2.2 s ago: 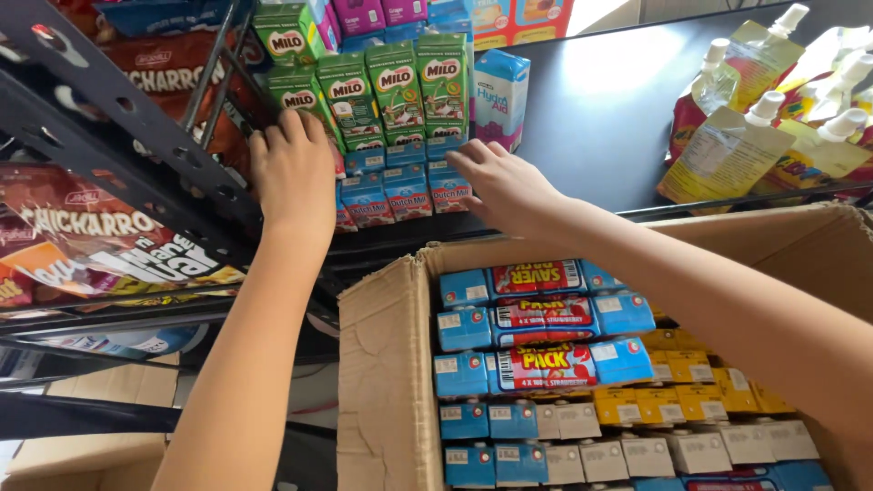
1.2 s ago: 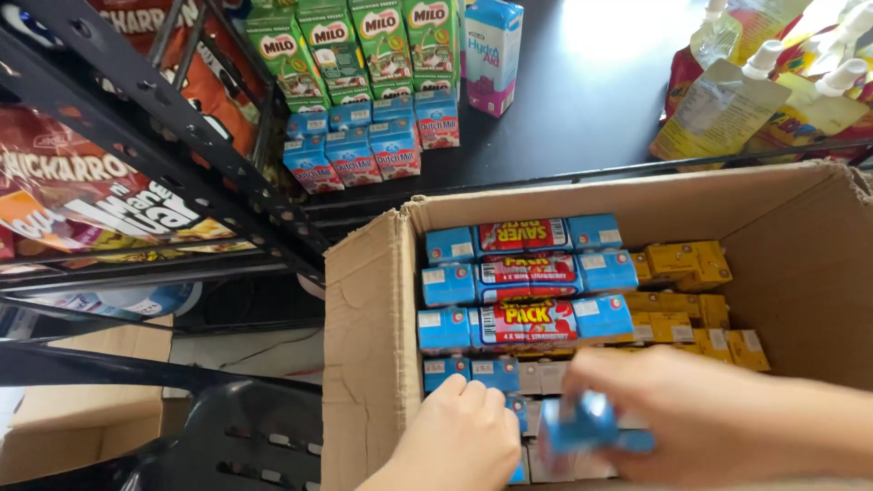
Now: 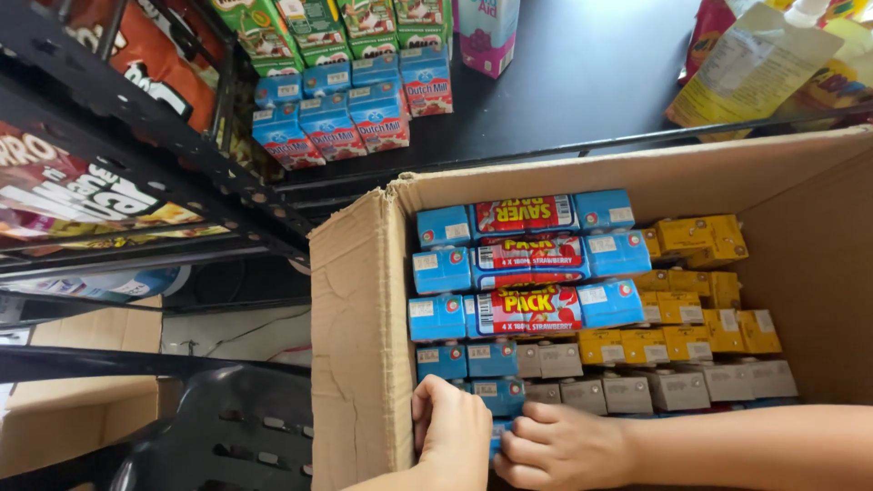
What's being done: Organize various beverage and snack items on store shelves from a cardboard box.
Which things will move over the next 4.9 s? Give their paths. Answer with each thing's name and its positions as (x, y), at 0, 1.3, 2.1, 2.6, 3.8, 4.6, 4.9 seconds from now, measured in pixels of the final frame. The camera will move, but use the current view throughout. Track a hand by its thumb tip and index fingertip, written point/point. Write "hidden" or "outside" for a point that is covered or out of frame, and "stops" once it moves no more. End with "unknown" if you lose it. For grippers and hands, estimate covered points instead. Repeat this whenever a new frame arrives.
blue Dutch Mill strawberry carton: (331, 127) (341, 134) (316, 118) (519, 466) (457, 475) outside (476, 489)
blue Dutch Mill strawberry carton: (379, 117) (379, 117) (391, 101) (584, 390) (526, 484) outside (547, 472)
left hand: (455, 428)/(437, 446) (326, 155)/(333, 122) (337, 154)/(287, 90) outside/(491, 437) (457, 472)/(469, 429) outside/(486, 470) (453, 485)/(469, 451)
right hand: (525, 473)/(501, 461) (419, 171)/(405, 148) (412, 134)/(395, 71) (611, 401)/(567, 347) outside/(527, 451) outside/(542, 461) outside/(542, 447)

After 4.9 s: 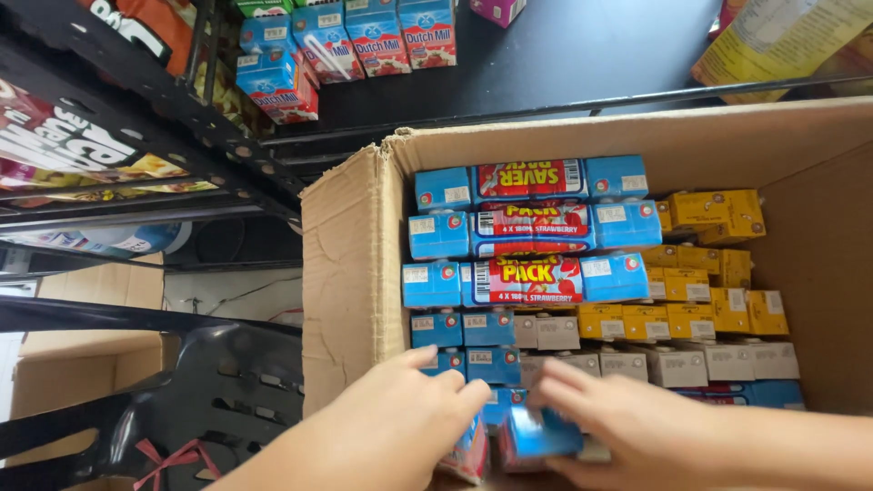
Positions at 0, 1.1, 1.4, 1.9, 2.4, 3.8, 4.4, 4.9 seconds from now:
blue Dutch Mill strawberry carton: (467, 450) (468, 470) (466, 466) (450, 458) (449, 449) (449, 449) hidden hidden
blue Dutch Mill strawberry carton: (540, 438) (512, 465) (508, 460) (506, 461) hidden (502, 445) hidden hidden
left hand: (445, 446)/(463, 415) (464, 461)/(467, 443) (455, 464)/(448, 440) (426, 429)/(431, 408) (451, 401)/(454, 391) (477, 386)/(462, 370) (387, 323)/(367, 256) (375, 156)/(376, 136)
right hand: (563, 475)/(536, 414) (547, 482)/(501, 440) (532, 485)/(490, 431) (507, 471)/(465, 432) (482, 467)/(465, 442) (553, 462)/(530, 397) (568, 426)/(537, 381) (466, 148)/(468, 134)

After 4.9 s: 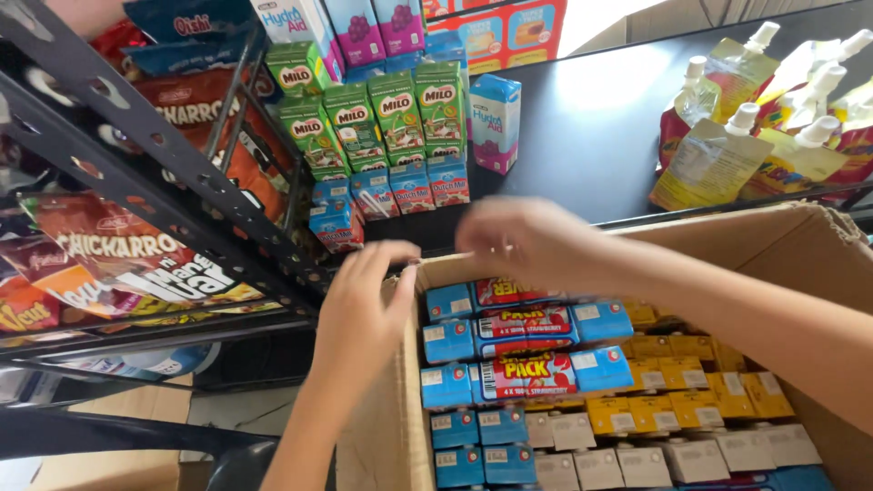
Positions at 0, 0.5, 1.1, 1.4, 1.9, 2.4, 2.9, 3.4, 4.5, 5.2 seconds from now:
blue Dutch Mill strawberry carton: (412, 188) (431, 189) (475, 233) (601, 403) (578, 409) (565, 412) stops
blue Dutch Mill strawberry carton: (449, 181) (460, 182) (533, 225) (649, 376) (620, 413) (601, 416) (601, 413) (610, 408) stops
blue Dutch Mill strawberry carton: (337, 226) (337, 226) (337, 226) (337, 226) (337, 226) (337, 226) (337, 226) (337, 226) (370, 211) (607, 409)
blue Dutch Mill strawberry carton: (374, 195) (374, 195) (374, 195) (374, 195) (374, 195) (374, 195) (374, 195) (374, 195) (385, 194) (701, 422)
left hand: (412, 273)/(411, 260) (411, 187)/(416, 163) (491, 256)/(455, 208) (604, 432)/(578, 374) (579, 431)/(576, 418) (554, 432)/(550, 424) (549, 439)/(543, 419) (549, 420)/(538, 390) (396, 218)/(361, 199) (610, 441)/(605, 372)
right hand: (474, 263)/(475, 253) (481, 203)/(466, 153) (563, 244)/(532, 196) (676, 398)/(625, 345) (650, 442)/(637, 403) (620, 446)/(622, 423) (631, 452)/(616, 414) (679, 478)/(679, 446) (402, 204)/(395, 160) (703, 419)/(649, 375)

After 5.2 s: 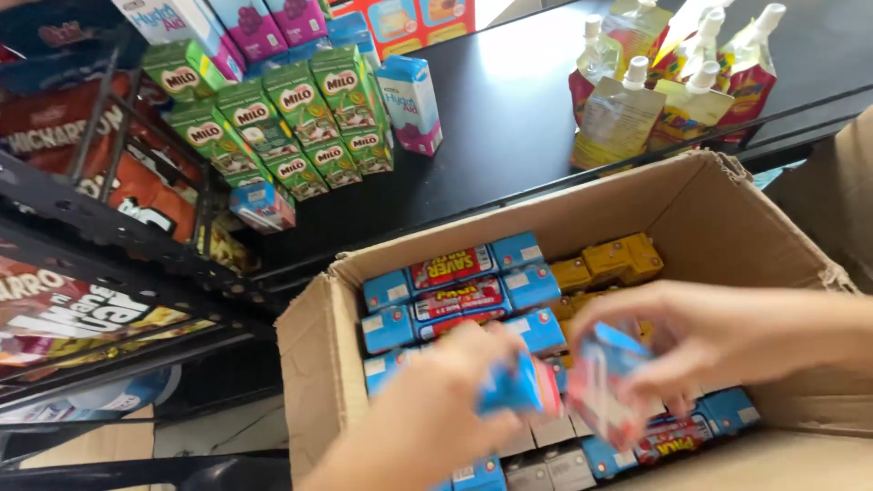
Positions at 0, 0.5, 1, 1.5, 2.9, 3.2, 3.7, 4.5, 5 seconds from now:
blue Dutch Mill strawberry carton: (518, 386) hidden hidden hidden (513, 424) stops
blue Dutch Mill strawberry carton: (610, 382) (581, 403) (559, 413) stops
blue Dutch Mill strawberry carton: (262, 206) (262, 206) (262, 206) (262, 206) (279, 212) (298, 216) (557, 393) (531, 471) (536, 485)
left hand: (524, 417)/(513, 350) (517, 416)/(531, 383) (517, 419)/(517, 381) (516, 431)/(514, 375) (273, 214)/(260, 184) (298, 230)/(278, 202) (512, 381)/(558, 356) (493, 436)/(530, 418) (444, 341)/(456, 327)
right hand: (611, 379)/(567, 342) (585, 395)/(596, 386) (568, 401)/(570, 414) (566, 394)/(567, 412) (479, 225)/(489, 210) (479, 224)/(494, 211) (593, 405)/(515, 333) outside/(555, 469) outside/(535, 461)

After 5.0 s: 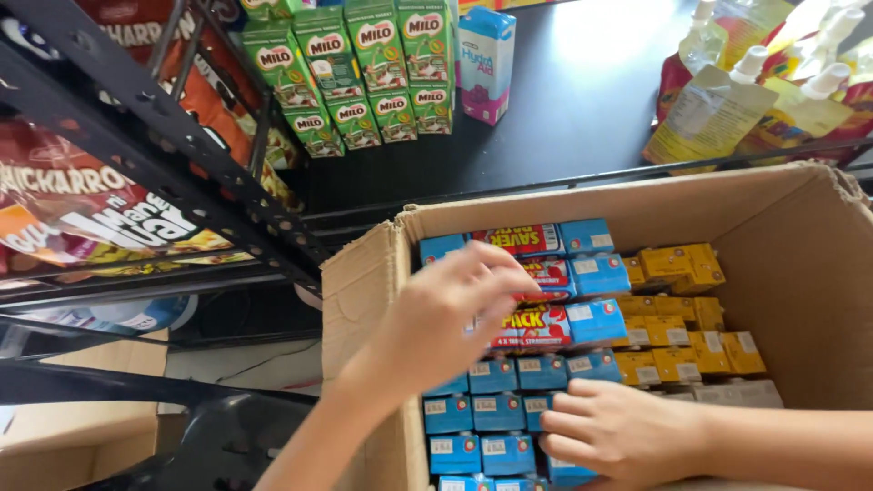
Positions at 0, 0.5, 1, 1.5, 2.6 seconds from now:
blue Dutch Mill strawberry carton: (570, 471) (571, 447) (571, 416) (572, 376) hidden
green Milo carton: (378, 45) (378, 45) (381, 17) (493, 247) (550, 437)
green Milo carton: (424, 40) (424, 40) (422, 27) (613, 256) (605, 417)
left hand: (509, 309)/(527, 295) (381, 128)/(384, 82) (379, 62)/(378, 22) (483, 272)/(480, 210) (546, 445)/(549, 415)
right hand: (584, 490)/(564, 447) (472, 144)/(461, 107) (429, 44)/outside (653, 271)/(622, 221) (628, 449)/(614, 399)

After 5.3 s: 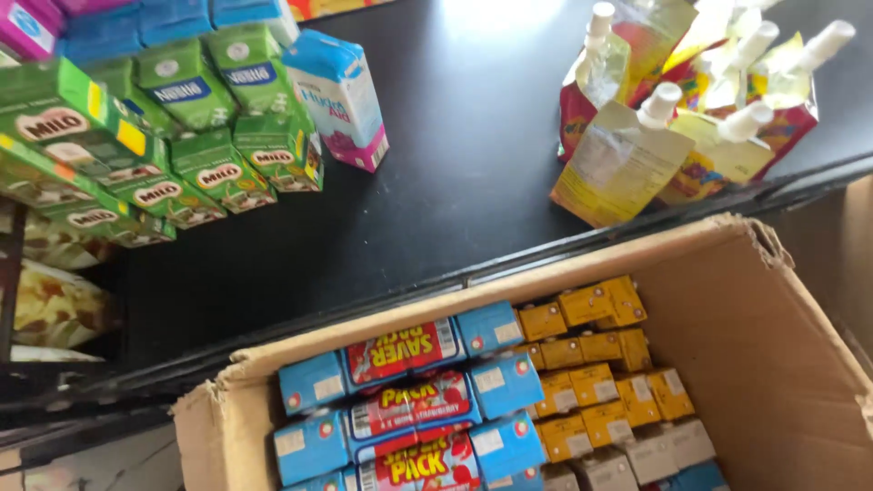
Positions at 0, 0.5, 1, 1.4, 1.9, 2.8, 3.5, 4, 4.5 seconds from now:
green Milo carton: (225, 173) (225, 173) (225, 173) (226, 141) (259, 263) outside outside outside outside
green Milo carton: (281, 153) (281, 153) (281, 153) (281, 153) (272, 156) outside outside outside outside

